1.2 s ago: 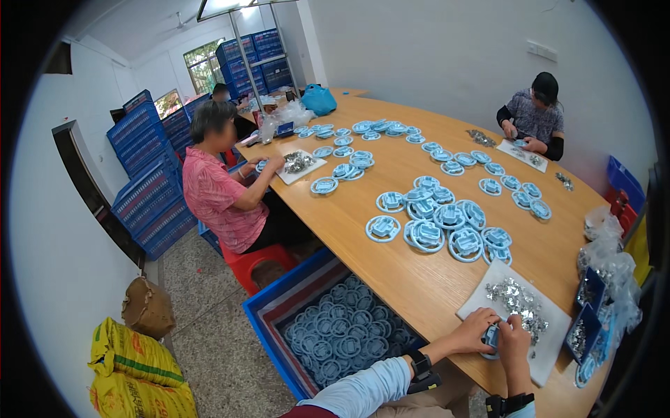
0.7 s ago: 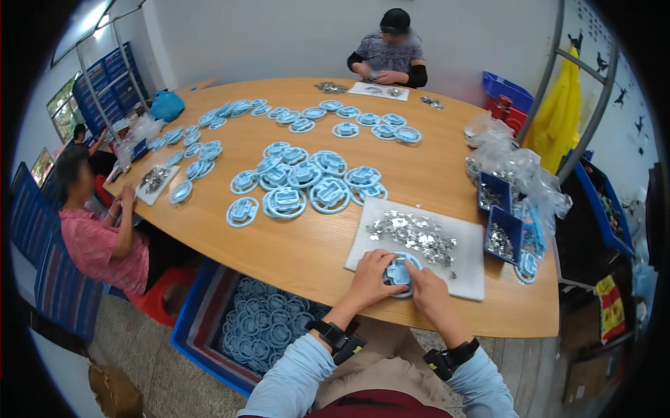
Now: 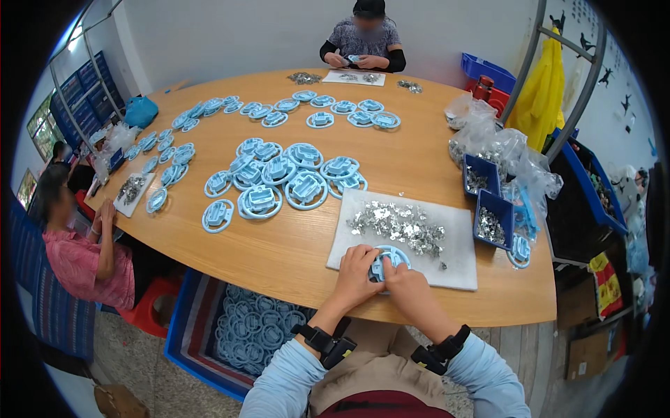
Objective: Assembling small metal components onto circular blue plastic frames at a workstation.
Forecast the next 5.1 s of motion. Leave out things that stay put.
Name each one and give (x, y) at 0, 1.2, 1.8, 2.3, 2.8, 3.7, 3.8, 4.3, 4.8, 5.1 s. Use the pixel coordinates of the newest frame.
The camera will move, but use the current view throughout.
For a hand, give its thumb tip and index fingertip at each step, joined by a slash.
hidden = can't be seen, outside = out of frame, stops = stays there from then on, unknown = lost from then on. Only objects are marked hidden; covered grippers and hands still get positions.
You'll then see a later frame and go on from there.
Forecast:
light blue circular plastic frame: (387, 266) (384, 279) (387, 282) (385, 273) (389, 275) (388, 274) (387, 276) (329, 305) (270, 335) hidden
thin metal tool: hidden hidden hidden (439, 225) (404, 246) (395, 248) (388, 252) (348, 273) (332, 293) (323, 304)
left hand: (387, 278)/(380, 251) (389, 292)/(375, 263) (387, 272)/(387, 269) (388, 257)/(381, 245) (396, 271)/(391, 256) (393, 289)/(385, 254) (392, 292)/(384, 256) (322, 292)/(331, 293) (262, 325)/(264, 321) (228, 240)/(216, 222)
right hand: (392, 278)/(389, 258) (403, 269)/(401, 257) (422, 271)/(418, 259) (441, 236)/(443, 235) (403, 263)/(405, 259) (392, 262)/(392, 247) (391, 263)/(389, 249) (336, 298)/(336, 276) (281, 333)/(275, 313) (319, 313)/(319, 306)

